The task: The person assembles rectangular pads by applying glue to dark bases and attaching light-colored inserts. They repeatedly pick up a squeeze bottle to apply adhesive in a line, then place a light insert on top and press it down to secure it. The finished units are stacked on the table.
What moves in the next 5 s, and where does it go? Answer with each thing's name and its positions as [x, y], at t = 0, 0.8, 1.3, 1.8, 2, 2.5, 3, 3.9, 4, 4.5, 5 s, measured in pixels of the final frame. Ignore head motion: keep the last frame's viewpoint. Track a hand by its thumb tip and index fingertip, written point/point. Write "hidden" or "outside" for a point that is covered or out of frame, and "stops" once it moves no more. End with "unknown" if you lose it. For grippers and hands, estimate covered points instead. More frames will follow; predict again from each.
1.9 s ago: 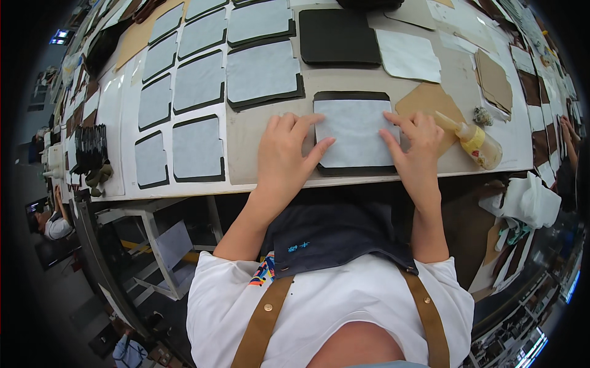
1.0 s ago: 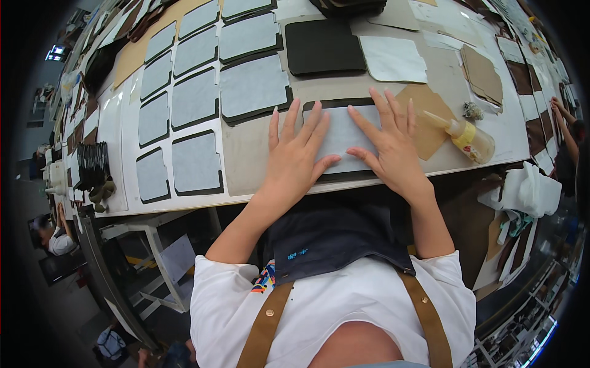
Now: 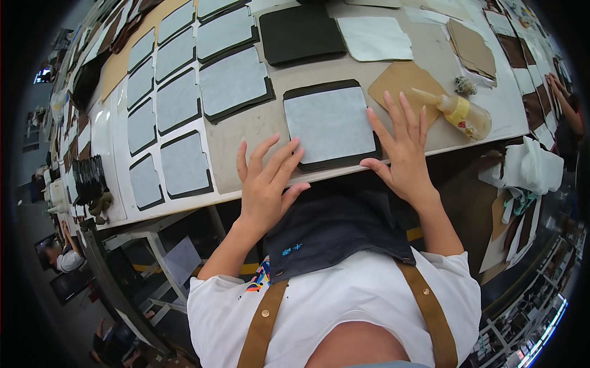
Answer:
dark pad with light insert attached: [330, 124] [330, 124] [330, 124] [330, 124] [331, 125] [331, 134] [270, 110] [140, 55] stops
glue squeeze bottle with yellow band: [466, 116] [466, 116] [466, 116] [466, 116] [466, 116] [466, 116] [466, 116] [466, 116] [466, 116] [466, 116] [479, 120]
left hand: [309, 184]/[301, 151] [302, 180]/[300, 169] [288, 169]/[290, 165] [282, 152]/[287, 149] [281, 147]/[285, 145] [301, 134]/[292, 125] [233, 108]/[230, 104] [153, 38]/[144, 39] [156, 38]/[150, 34] [304, 125]/[317, 112] [394, 135]/[393, 108]
right hand: [359, 163]/[370, 111] [361, 166]/[366, 154] [358, 145]/[361, 136] [345, 88]/[346, 80] [343, 88]/[345, 81] [362, 109]/[366, 101] [380, 115]/[378, 100] [390, 133]/[390, 122] [390, 132]/[391, 119] [476, 126]/[481, 118] [488, 124]/[484, 117]

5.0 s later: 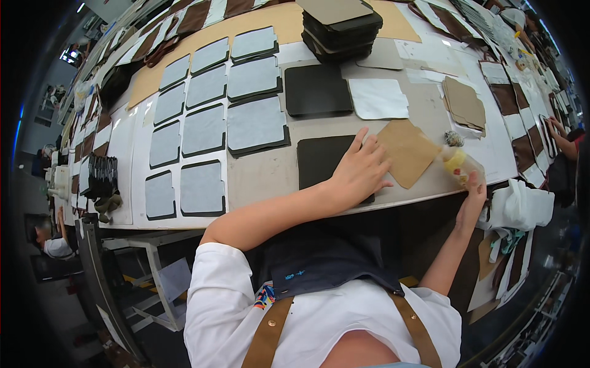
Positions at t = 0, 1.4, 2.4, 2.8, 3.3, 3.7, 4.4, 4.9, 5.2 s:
glue squeeze bottle with yellow band: [462, 167] [393, 164] [366, 166] [330, 167] [318, 140] [320, 135] [328, 168] [405, 123] [396, 123]
left hand: [387, 184]/[387, 161] [283, 179]/[287, 173] [283, 179]/[286, 172] [284, 179]/[287, 172] [285, 178]/[287, 172] [285, 177]/[288, 172] [282, 176]/[285, 171] stops
right hand: [474, 171]/[472, 165] [409, 175]/[441, 157] [382, 184]/[419, 158] [349, 188]/[385, 155] [366, 151]/[386, 106] [364, 141]/[375, 98] [390, 175]/[382, 126] [448, 130]/[441, 103] [433, 133]/[436, 101]

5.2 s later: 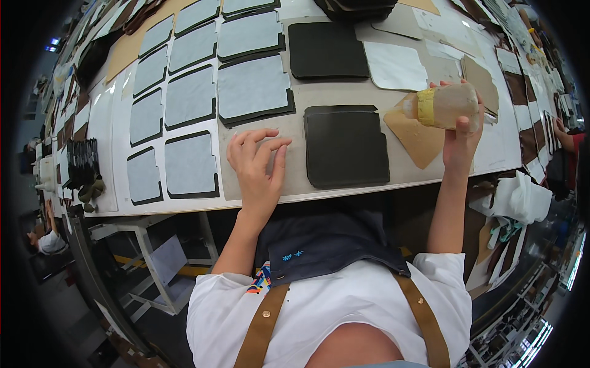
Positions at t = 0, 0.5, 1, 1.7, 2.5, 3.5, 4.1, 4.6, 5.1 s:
glue squeeze bottle with yellow band: [442, 107] [446, 127] [449, 139] [445, 149] [449, 198] [383, 223] [471, 154] [458, 150] [458, 150]
right hand: [464, 119]/[463, 81] [466, 145]/[465, 96] [467, 162]/[472, 107] [465, 177]/[464, 113] [466, 217]/[471, 181] [361, 254]/[419, 223] [485, 176]/[485, 157] [393, 91]/[392, 86] [390, 79]/[394, 79]

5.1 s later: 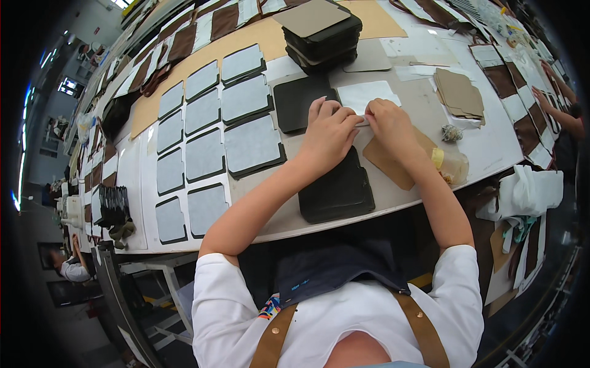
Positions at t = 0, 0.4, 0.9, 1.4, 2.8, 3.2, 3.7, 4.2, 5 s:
white fabric insert: [368, 99] [368, 100] [367, 100] [366, 100] [326, 159] [332, 178] [336, 180] [332, 181] [331, 180]
left hand: [353, 130]/[360, 122] [345, 124]/[352, 119] [349, 125]/[349, 123] [351, 123]/[354, 106] [306, 145]/[321, 140] [301, 158]/[317, 147] [316, 184]/[309, 153] [313, 189]/[311, 172] [313, 188]/[307, 171]
right hand: [369, 115]/[372, 114] [368, 112]/[372, 112] [369, 112]/[372, 112] [365, 113]/[373, 114] [349, 177]/[364, 156] [358, 169]/[353, 159] [361, 173]/[359, 162] [360, 175]/[366, 171] [358, 175]/[363, 164]

